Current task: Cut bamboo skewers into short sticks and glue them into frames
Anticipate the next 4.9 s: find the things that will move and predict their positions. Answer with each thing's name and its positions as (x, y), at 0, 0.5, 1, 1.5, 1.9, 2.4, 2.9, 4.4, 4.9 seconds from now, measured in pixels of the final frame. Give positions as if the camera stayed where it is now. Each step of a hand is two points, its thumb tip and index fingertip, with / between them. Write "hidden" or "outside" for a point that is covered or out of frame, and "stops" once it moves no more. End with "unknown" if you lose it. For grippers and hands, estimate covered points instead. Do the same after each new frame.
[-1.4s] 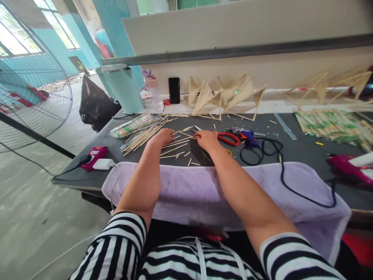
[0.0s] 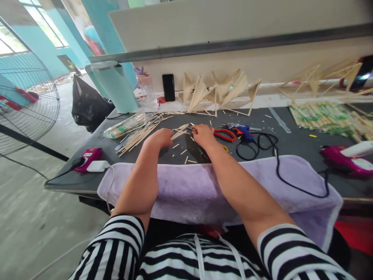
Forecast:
bunch of bamboo sticks: (177, 133) (165, 118) (178, 125) (192, 129) (198, 126) stops
left hand: (169, 143)/(172, 141) (168, 119)/(168, 115) (184, 129)/(185, 131) (191, 137)/(191, 143) (185, 131)/(187, 138) (187, 144)/(188, 144) (190, 147)/(189, 146) (188, 151)/(191, 149) (190, 150)/(191, 151)
right hand: (194, 131)/(190, 130) (193, 131)/(187, 128) (185, 128)/(179, 126) (189, 124)/(184, 123) (197, 120)/(193, 117) (198, 120)/(194, 118) (199, 122)/(197, 119) (196, 122)/(196, 120) (194, 123)/(194, 122)

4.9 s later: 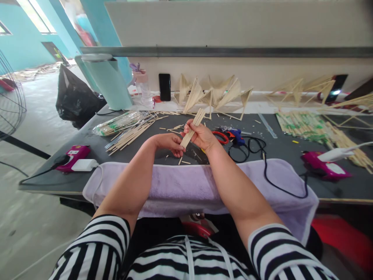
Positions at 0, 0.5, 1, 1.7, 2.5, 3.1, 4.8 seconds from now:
bunch of bamboo sticks: (193, 128) (193, 127) (195, 127) (193, 129) (193, 129) (193, 129) (178, 135)
left hand: (185, 151)/(185, 152) (186, 151)/(184, 150) (185, 148)/(184, 148) (185, 151)/(183, 150) (184, 152)/(185, 149) (184, 150)/(183, 149) (189, 124)/(188, 132)

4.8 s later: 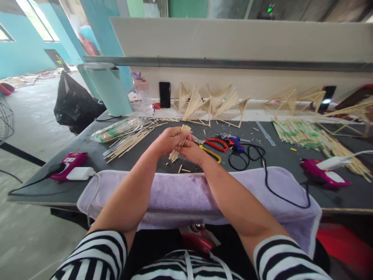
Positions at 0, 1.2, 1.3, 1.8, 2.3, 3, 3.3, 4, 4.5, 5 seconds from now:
scissors with red and yellow handles: (206, 145) (203, 146) (203, 146) (208, 128) (194, 132) (191, 132) (197, 131) (190, 134) (185, 136) (185, 136)
bunch of bamboo sticks: (180, 143) (173, 136) (174, 137) (172, 137) (178, 140) (181, 145) (178, 146) (169, 154) stops
left hand: (190, 133)/(189, 140) (184, 128)/(183, 129) (184, 127)/(180, 128) (183, 130)/(177, 134) (183, 142)/(177, 144) (186, 146)/(181, 147) (183, 145)/(181, 145) (179, 124)/(179, 126) (172, 122)/(172, 125) (171, 124)/(170, 128)

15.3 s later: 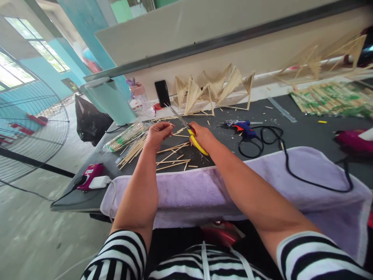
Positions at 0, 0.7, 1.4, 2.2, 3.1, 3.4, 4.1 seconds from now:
scissors with red and yellow handles: (190, 131) (204, 130) (209, 134) stops
bunch of bamboo sticks: (173, 155) (173, 155) (176, 154) (179, 157) (179, 134) (180, 137) (205, 107)
left hand: (174, 127)/(174, 127) (173, 127)/(174, 129) (177, 151)/(177, 147) (177, 159)/(178, 158) (183, 123)/(178, 128) (186, 124)/(183, 125) (184, 124)/(185, 117)
right hand: (190, 136)/(187, 128) (204, 135)/(205, 127) (207, 134)/(207, 129) (201, 127)/(198, 122) (178, 134)/(176, 138) (172, 146)/(175, 147) (198, 117)/(194, 125)

